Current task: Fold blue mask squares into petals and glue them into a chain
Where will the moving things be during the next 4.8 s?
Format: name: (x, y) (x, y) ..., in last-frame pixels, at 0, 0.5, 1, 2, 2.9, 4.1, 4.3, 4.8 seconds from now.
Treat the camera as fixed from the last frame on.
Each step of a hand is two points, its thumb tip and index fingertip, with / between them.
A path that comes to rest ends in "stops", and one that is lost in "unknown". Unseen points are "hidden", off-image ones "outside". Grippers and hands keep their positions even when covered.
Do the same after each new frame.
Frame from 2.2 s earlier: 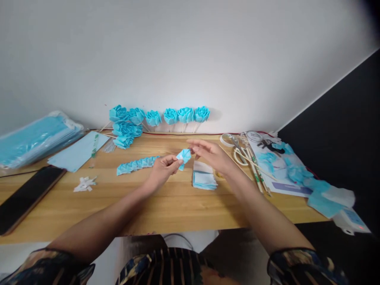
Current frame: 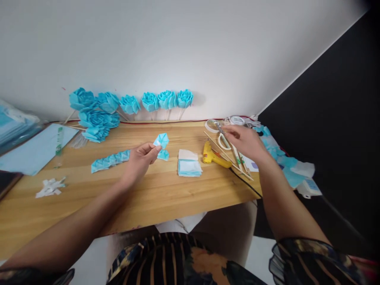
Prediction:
folded blue petal: (161, 141) (162, 142) (162, 141) (164, 143) (168, 153) (161, 140) (162, 140) (164, 141)
left hand: (161, 147)/(157, 156) (161, 147)/(157, 157) (161, 147)/(157, 156) (164, 148)/(158, 158) (168, 156)/(159, 161) (159, 143)/(158, 150) (160, 143)/(159, 148) (161, 144)/(161, 150)
right hand: (226, 135)/(220, 130) (226, 156)/(226, 155) unknown

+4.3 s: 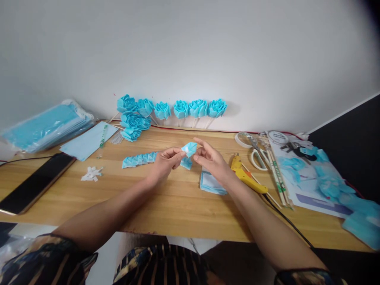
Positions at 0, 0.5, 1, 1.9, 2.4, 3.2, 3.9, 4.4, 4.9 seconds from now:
folded blue petal: (189, 149) (192, 150) (190, 151) (196, 159) (192, 153) (188, 167) (188, 167) (188, 167) (195, 169)
left hand: (187, 152)/(184, 156) (188, 153)/(186, 159) (190, 155)/(185, 160) (193, 159)/(189, 164) (189, 154)/(185, 159) (190, 160)/(189, 163) (174, 154)/(169, 157) (172, 145)/(179, 151) (192, 174)/(185, 181)
right hand: (194, 157)/(192, 139) (189, 160)/(188, 159) (191, 159)/(189, 157) (196, 158)/(191, 144) (200, 152)/(196, 140) (192, 163)/(187, 147) (187, 154)/(185, 147) (196, 160)/(197, 152) (217, 156)/(214, 150)

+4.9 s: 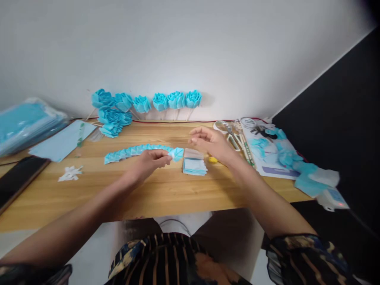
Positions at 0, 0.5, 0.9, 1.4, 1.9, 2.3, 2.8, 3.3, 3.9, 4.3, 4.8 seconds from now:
folded blue petal: (176, 154) (158, 163) (158, 169) (162, 170) (162, 171) (162, 171) (162, 172) (162, 172) (162, 172) (161, 171) (156, 152)
yellow hot glue gun: (213, 159) (215, 153) (210, 130) (190, 148) (189, 154) (190, 154) (191, 153) (192, 153) (189, 159) (212, 131) (218, 148)
left hand: (173, 158)/(168, 165) (153, 165)/(152, 169) (149, 168)/(151, 170) (156, 170)/(157, 173) (155, 170)/(154, 174) (155, 170)/(153, 175) (155, 170)/(152, 175) (154, 169)/(152, 175) (154, 169)/(154, 175) (155, 170)/(153, 174) (151, 156)/(149, 161)
right hand: (193, 139)/(191, 135) (224, 162)/(215, 148) (207, 132)/(203, 137) (188, 152)/(182, 148) (184, 160)/(181, 146) (184, 162)/(182, 145) (186, 159)/(184, 143) (186, 159)/(185, 142) (184, 164)/(181, 145) (205, 136)/(206, 120) (212, 148)/(207, 140)

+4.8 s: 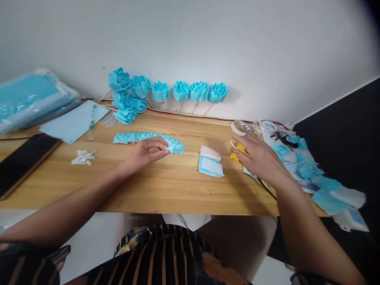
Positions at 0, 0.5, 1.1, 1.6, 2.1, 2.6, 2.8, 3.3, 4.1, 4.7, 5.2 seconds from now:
folded blue petal: (174, 147) (174, 145) (188, 150) stops
yellow hot glue gun: (239, 151) (241, 152) (241, 152) (241, 152) (241, 152) (241, 152) (241, 152) (241, 152) (247, 156) (289, 143) (285, 149)
white and blue mask square: (249, 171) (249, 171) (249, 171) (249, 171) (249, 171) (249, 171) (249, 171) (249, 171) (249, 171) (302, 172) (266, 167)
left hand: (171, 151)/(167, 155) (169, 150)/(170, 151) (174, 153)/(176, 155) (173, 152)/(175, 156) (173, 151)/(182, 151) (177, 154)/(180, 153) (176, 153)/(180, 152) (176, 154)/(180, 153) (169, 148)/(175, 146) (205, 163)/(214, 161) (268, 171)/(258, 163)
right hand: (234, 150)/(228, 140) (183, 139)/(182, 141) (191, 145)/(194, 148) (189, 144)/(190, 147) (188, 143)/(189, 147) (191, 140)/(188, 143) (195, 141)/(185, 145) (191, 144)/(183, 149) (255, 157)/(250, 152) (291, 154)/(276, 153) (270, 158)/(268, 140)

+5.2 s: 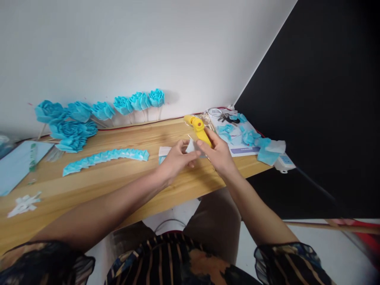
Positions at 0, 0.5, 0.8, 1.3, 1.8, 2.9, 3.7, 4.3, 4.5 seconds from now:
yellow hot glue gun: (199, 129) (200, 141) (201, 146) (191, 153) (195, 143) stops
white and blue mask square: (192, 147) (158, 141) (132, 149) (124, 152) (138, 151) (139, 146) hidden hidden hidden
left hand: (200, 150)/(195, 146) (160, 142)/(156, 136) (133, 147)/(131, 140) (123, 150)/(122, 142) (133, 149)/(133, 141) (134, 155)/(131, 140) (117, 147)/(112, 136) (129, 159)/(136, 157) (131, 164)/(140, 161)

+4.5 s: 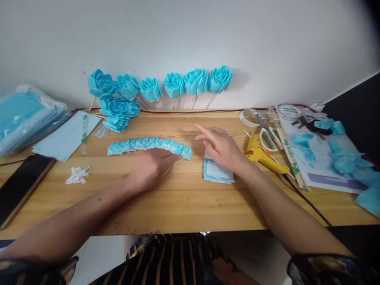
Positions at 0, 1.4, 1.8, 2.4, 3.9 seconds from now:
right hand: (204, 142)/(191, 125) (204, 151)/(184, 132) (202, 153)/(182, 132) (206, 152)/(186, 132) (196, 146)/(185, 131)

